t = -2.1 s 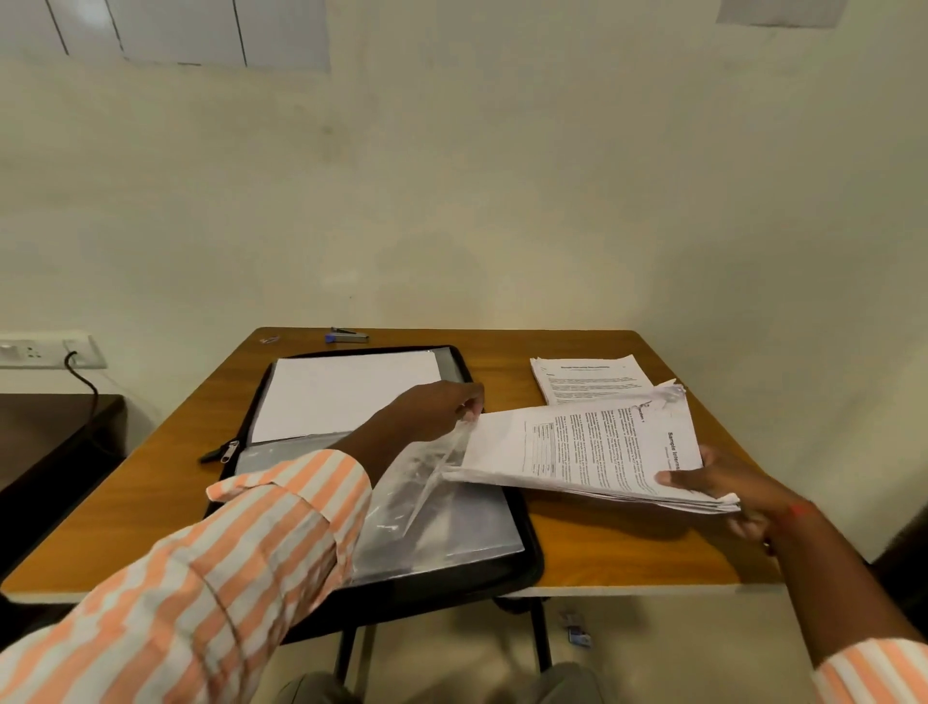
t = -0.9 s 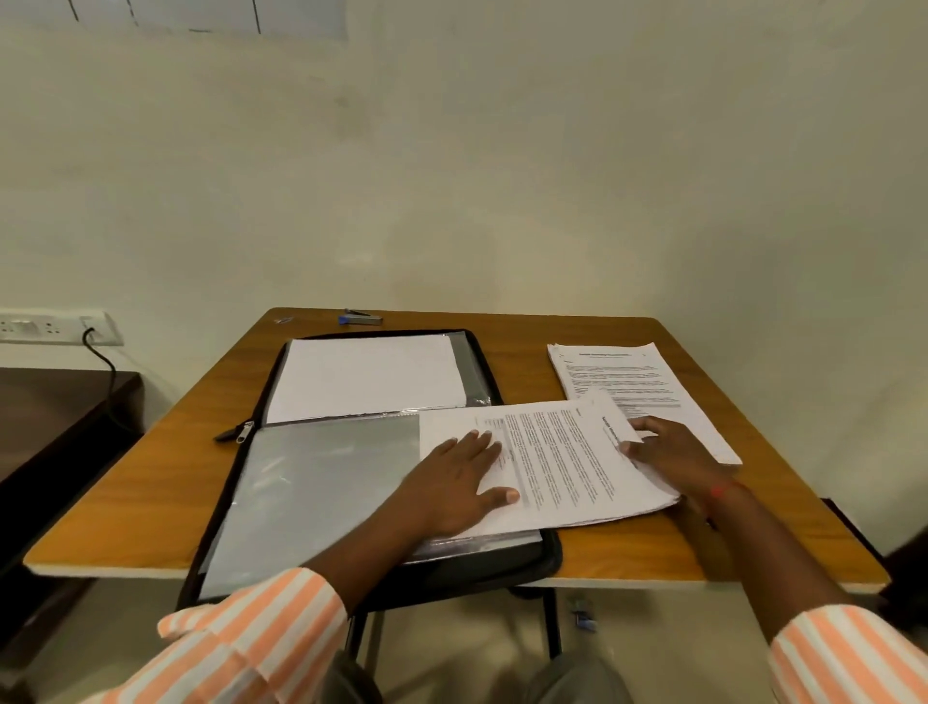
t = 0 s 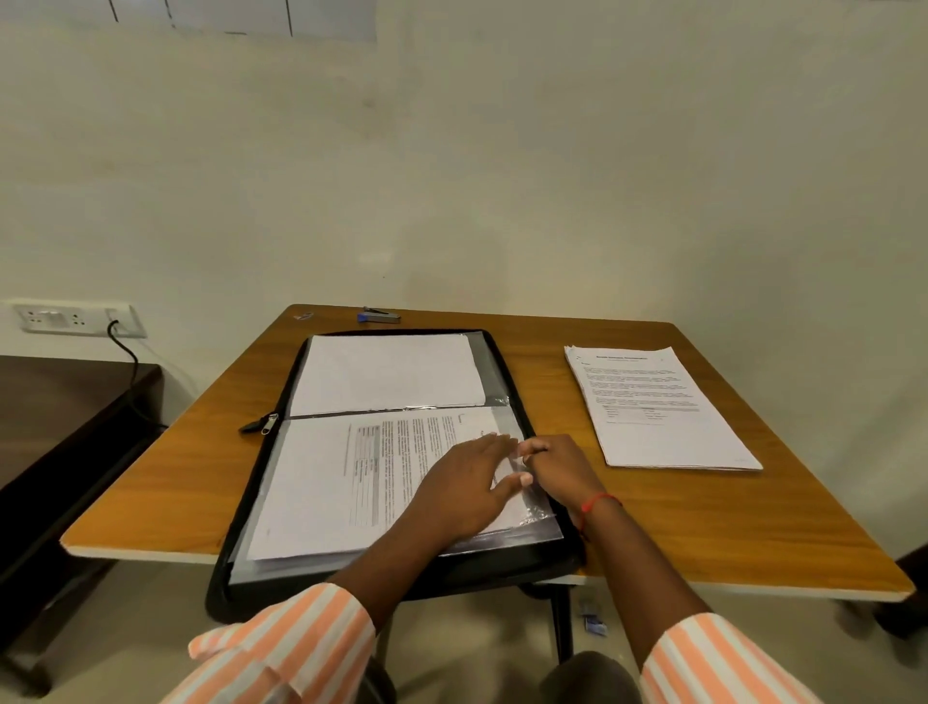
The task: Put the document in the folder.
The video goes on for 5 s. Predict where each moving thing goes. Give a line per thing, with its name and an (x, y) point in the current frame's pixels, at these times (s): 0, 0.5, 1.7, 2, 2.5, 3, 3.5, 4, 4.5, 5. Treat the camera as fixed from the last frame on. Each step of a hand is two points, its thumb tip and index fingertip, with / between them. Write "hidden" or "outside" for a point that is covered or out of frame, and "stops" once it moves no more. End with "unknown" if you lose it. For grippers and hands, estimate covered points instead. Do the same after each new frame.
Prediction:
stapled printed document: (389, 479) (380, 480) (388, 381) (384, 345) (386, 373) stops
left hand: (528, 471)/(517, 439) (522, 522)/(504, 478) (485, 447)/(476, 415) (444, 412)/(424, 384) (437, 417)/(425, 394) (435, 412)/(428, 421) (459, 400)/(427, 358) (463, 494)/(471, 505) (528, 442)/(501, 448) (539, 456)/(522, 460)
right hand: (535, 459)/(509, 460) (553, 470)/(512, 469) (499, 362)/(500, 372) (479, 381)/(498, 345) (468, 409)/(467, 397) (474, 396)/(486, 396) (521, 432)/(520, 429) (531, 443)/(528, 442) (525, 450)/(529, 433) (589, 424)/(600, 412)

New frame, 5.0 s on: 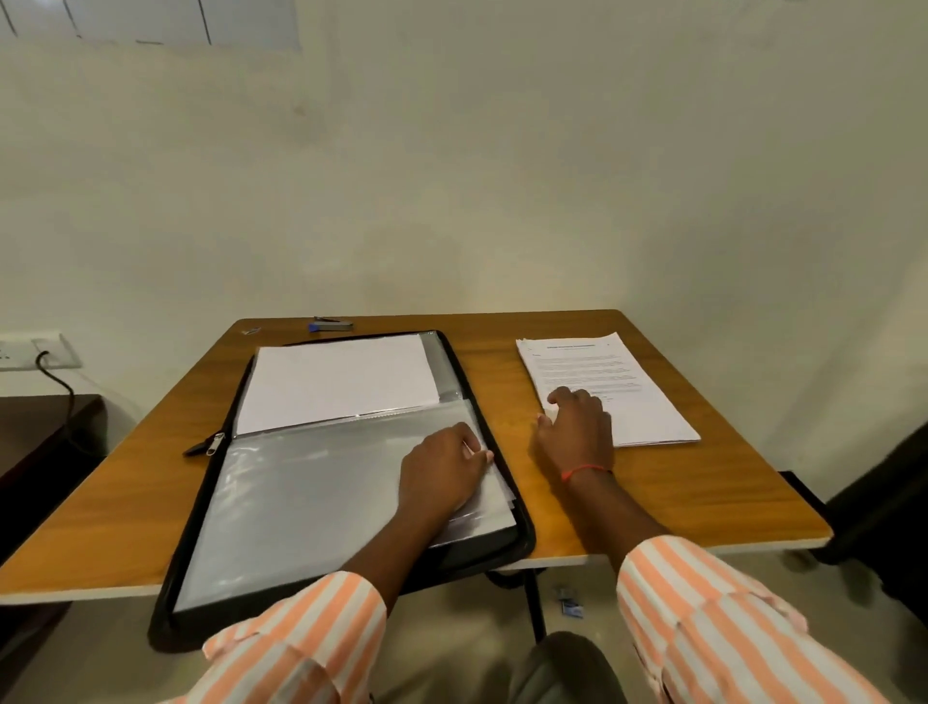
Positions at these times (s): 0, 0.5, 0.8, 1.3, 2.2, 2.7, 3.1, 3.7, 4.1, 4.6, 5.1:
stapled printed document: (602, 385) (599, 387) (591, 416) (589, 407) (598, 358) (561, 362) (574, 356) (499, 468) (625, 385) (613, 399) (577, 435)
left hand: (491, 448)/(475, 453) (487, 445)/(477, 456) (502, 425)/(493, 434) (559, 421)/(553, 421) (534, 393)/(525, 380) (506, 340)/(492, 324) (512, 343)/(498, 327) (479, 404)/(469, 374) (477, 448)/(456, 436) (446, 426)/(446, 431) (451, 430)/(453, 435)
right hand: (539, 412)/(549, 400) (557, 425)/(567, 400) (531, 439)/(537, 419) (635, 416)/(673, 403) (630, 382)/(633, 375) (608, 353)/(612, 334) (601, 368)/(606, 350) (570, 439)/(555, 415) (666, 436)/(671, 411) (662, 441)/(665, 419) (644, 455)/(638, 431)

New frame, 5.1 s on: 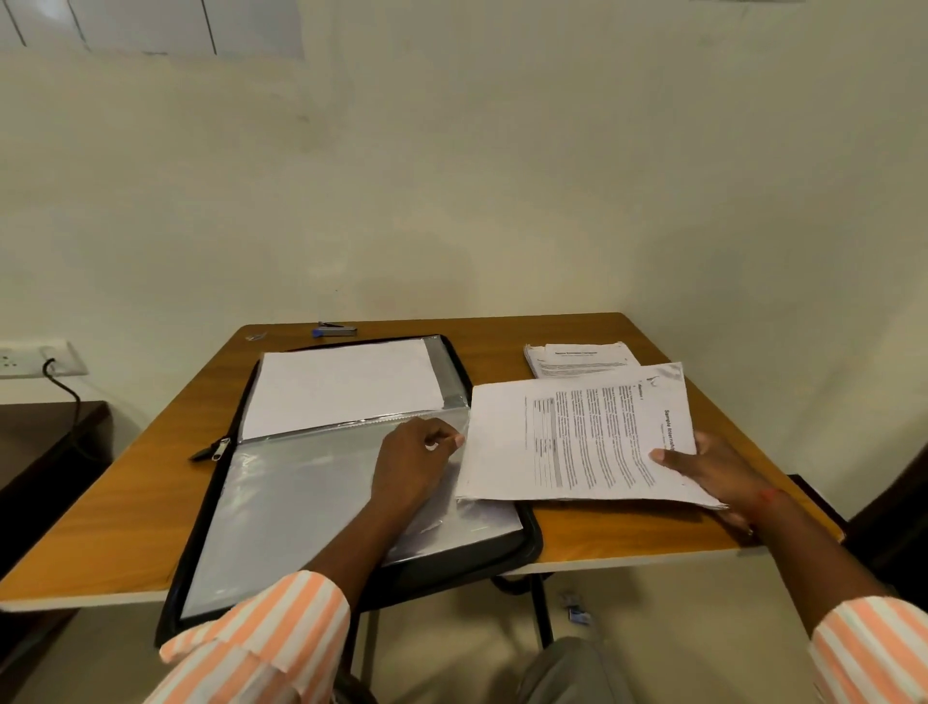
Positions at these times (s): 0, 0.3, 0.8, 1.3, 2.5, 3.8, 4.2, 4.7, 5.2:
stapled printed document: (583, 437) (586, 443) (592, 431) (586, 411) (478, 454) (334, 494) (320, 494) (327, 374) (337, 375)
left hand: (456, 433)/(458, 438) (463, 431)/(478, 428) (465, 416)/(480, 421) (455, 381)/(466, 386) (489, 481)/(479, 446) (500, 511)/(482, 480) (458, 426)/(459, 433) (441, 460)/(428, 433) (382, 429)/(363, 398)
right hand: (651, 456)/(645, 433) (650, 458)/(646, 434) (660, 456)/(647, 433) (650, 441)/(635, 420) (554, 428)/(553, 423) (469, 430)/(460, 458) (479, 456)/(463, 401) (439, 355)/(438, 360) (401, 400)/(408, 388)

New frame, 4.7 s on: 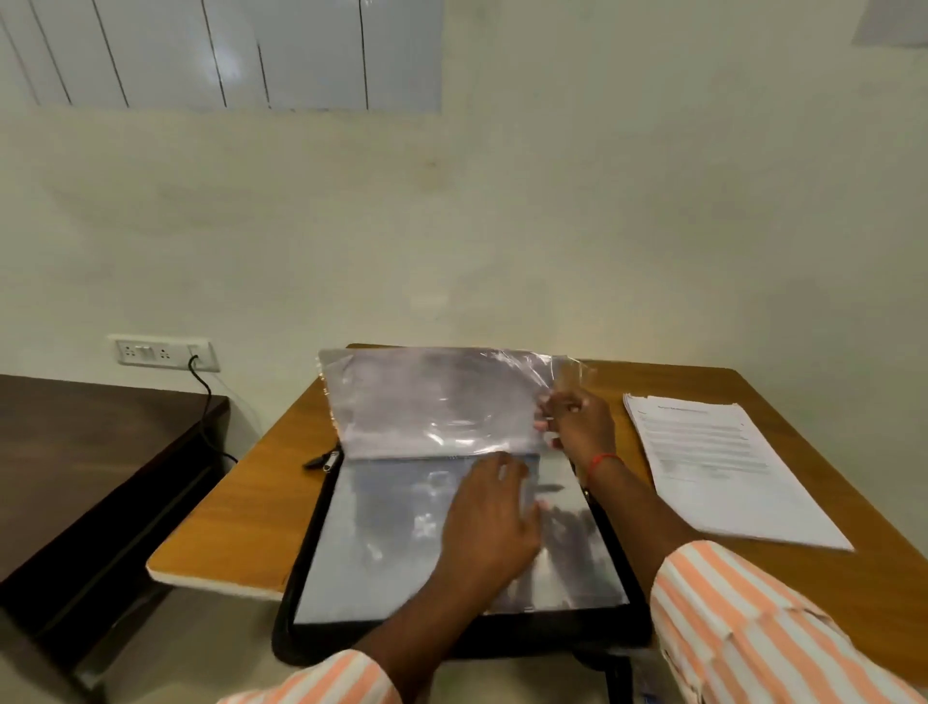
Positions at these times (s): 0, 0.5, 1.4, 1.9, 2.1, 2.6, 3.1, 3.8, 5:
stapled printed document: (721, 464) (721, 464) (725, 469) (697, 474) (693, 477) (672, 500) (687, 463) (788, 470) (695, 530)
left hand: (541, 505)/(529, 475) (477, 461)/(459, 427) (470, 466)/(462, 468) (475, 468)/(465, 473) (475, 468)/(465, 472) (478, 467)/(466, 469) (582, 428)/(566, 435) (651, 395)/(647, 387) (583, 434)/(569, 406)
right hand: (544, 395)/(542, 400) (495, 433)/(501, 421) (652, 463)/(676, 464) (710, 482)/(778, 476) (704, 486)/(771, 488) (688, 502)/(731, 491) (684, 475)/(685, 438) (761, 436)/(772, 413) (744, 508)/(736, 492)

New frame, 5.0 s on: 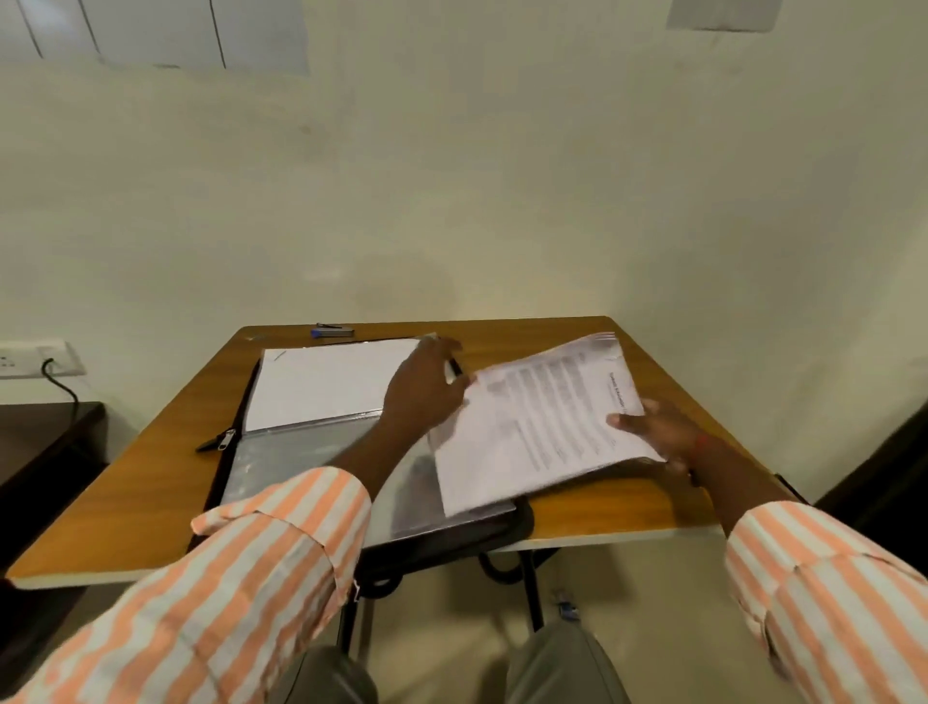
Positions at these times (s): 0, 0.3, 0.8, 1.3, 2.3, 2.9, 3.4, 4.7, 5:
stapled printed document: (539, 421) (592, 375) (592, 382) (589, 382) (588, 384) (592, 400) (565, 419) (550, 413) (509, 440)
left hand: (474, 379)/(460, 356) (465, 448)/(452, 440) (436, 415)/(438, 422) (442, 421)/(441, 431) (459, 410)/(463, 424) (459, 409)/(464, 421) (471, 420)/(474, 429) (463, 418)/(471, 424) (478, 430)/(480, 440)
right hand: (607, 421)/(603, 411) (644, 418)/(646, 402) (645, 417)/(648, 403) (644, 416)/(647, 401) (642, 417)/(645, 401) (658, 421)/(660, 410) (635, 431)/(629, 414) (619, 415)/(609, 402) (567, 429)/(558, 420)

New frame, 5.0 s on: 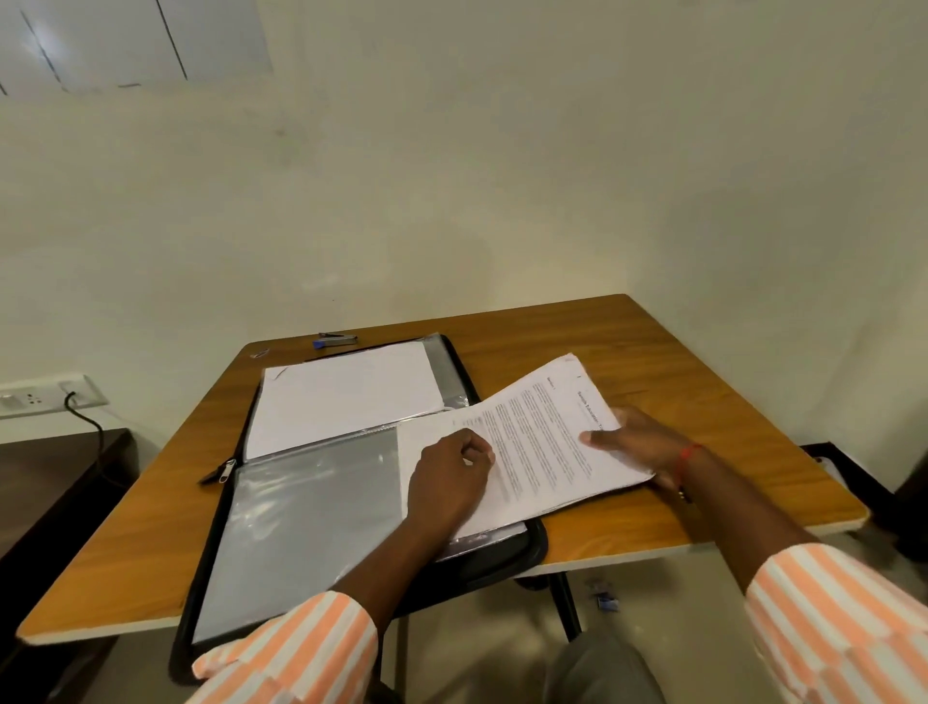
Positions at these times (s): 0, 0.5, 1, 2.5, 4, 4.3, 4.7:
stapled printed document: (345, 396) (345, 396) (345, 396) (323, 411) (283, 455) stops
stapled printed document: (519, 450) (408, 483) (349, 500) (398, 507) (445, 434) stops
left hand: (484, 443)/(487, 453) (469, 462)/(474, 472) (449, 481)/(456, 486) (438, 482)/(443, 459) (538, 484)/(521, 463) (436, 449)/(431, 434) (269, 506)/(218, 523)
right hand: (581, 435)/(571, 424) (509, 446)/(513, 435) (482, 451)/(466, 459) (531, 441)/(569, 437) (536, 416)/(545, 418) (543, 422)/(559, 418) (543, 421)/(559, 420)

